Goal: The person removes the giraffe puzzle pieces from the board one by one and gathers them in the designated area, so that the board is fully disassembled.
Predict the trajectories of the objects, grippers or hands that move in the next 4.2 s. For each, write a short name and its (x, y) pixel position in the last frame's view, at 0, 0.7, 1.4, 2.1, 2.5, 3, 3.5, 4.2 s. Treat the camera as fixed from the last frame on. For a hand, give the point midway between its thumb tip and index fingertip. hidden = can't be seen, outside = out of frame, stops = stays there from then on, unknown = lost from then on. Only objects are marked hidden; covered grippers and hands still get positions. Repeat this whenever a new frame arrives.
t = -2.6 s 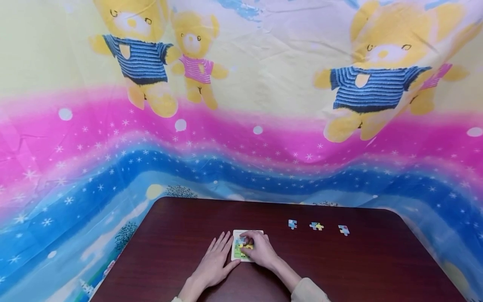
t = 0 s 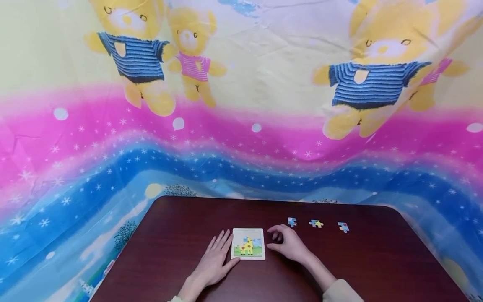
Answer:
yellow giraffe body puzzle piece: (248, 243) (247, 242) (248, 243) (247, 240) (247, 241) (255, 237) (277, 231) (314, 239)
right hand: (270, 241) (248, 243) (247, 244) (245, 243) (246, 245) (254, 238) (277, 232) (315, 240)

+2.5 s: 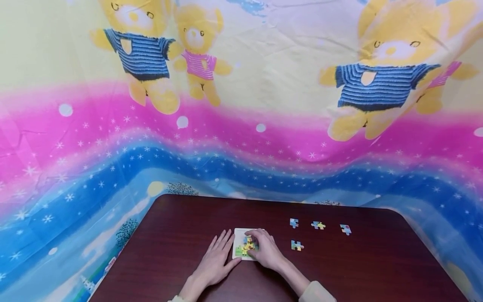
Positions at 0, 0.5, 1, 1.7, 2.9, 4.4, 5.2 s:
yellow giraffe body puzzle piece: (249, 242) (258, 237) (279, 232) (317, 241) (324, 248) stops
right hand: (248, 245) (256, 238) (279, 233) (317, 241) (286, 239) (263, 246) (258, 247)

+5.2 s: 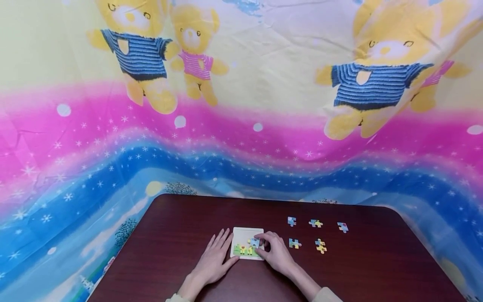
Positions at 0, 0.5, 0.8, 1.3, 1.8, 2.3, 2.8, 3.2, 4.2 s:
light blue puzzle piece: (255, 242) (259, 239) (274, 234) (272, 240) (271, 240) (273, 242) (276, 240) (277, 238) (282, 229)
right hand: (256, 245) (261, 241) (278, 232) (285, 236) (274, 239) (272, 245) (276, 241) (281, 237) (284, 230)

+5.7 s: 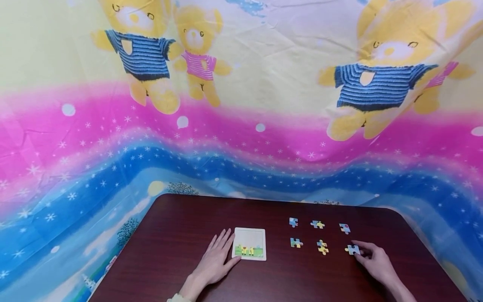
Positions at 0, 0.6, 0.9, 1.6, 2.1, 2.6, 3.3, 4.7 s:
right hand: (358, 249) (343, 241) (294, 241) (248, 251) (245, 254) stops

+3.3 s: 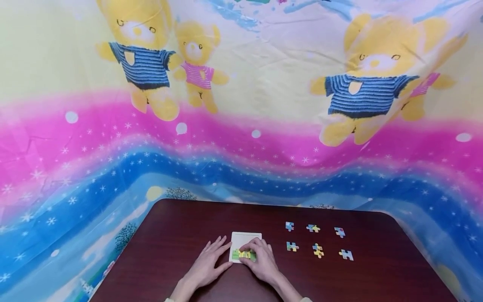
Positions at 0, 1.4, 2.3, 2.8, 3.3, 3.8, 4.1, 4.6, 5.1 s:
green corner puzzle piece: (235, 255) (237, 254) (237, 254) (237, 255) (240, 250) (262, 252) (278, 267) (296, 277) (296, 282)
right hand: (242, 256) (242, 256) (241, 256) (238, 258) (242, 251) (265, 254) (282, 267) (299, 277) (299, 283)

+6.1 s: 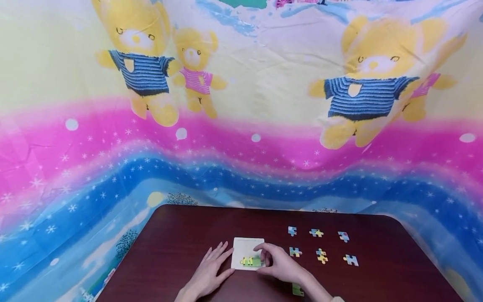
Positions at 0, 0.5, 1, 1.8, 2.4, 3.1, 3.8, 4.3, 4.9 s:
green and yellow giraffe legs puzzle piece: (247, 262) (247, 261) (247, 262) (249, 259) (257, 254) (301, 262) (328, 283) (327, 288) (328, 292)
right hand: (257, 262) (246, 264) (249, 265) (249, 262) (258, 257) (302, 266) (330, 286) (330, 288) (294, 265)

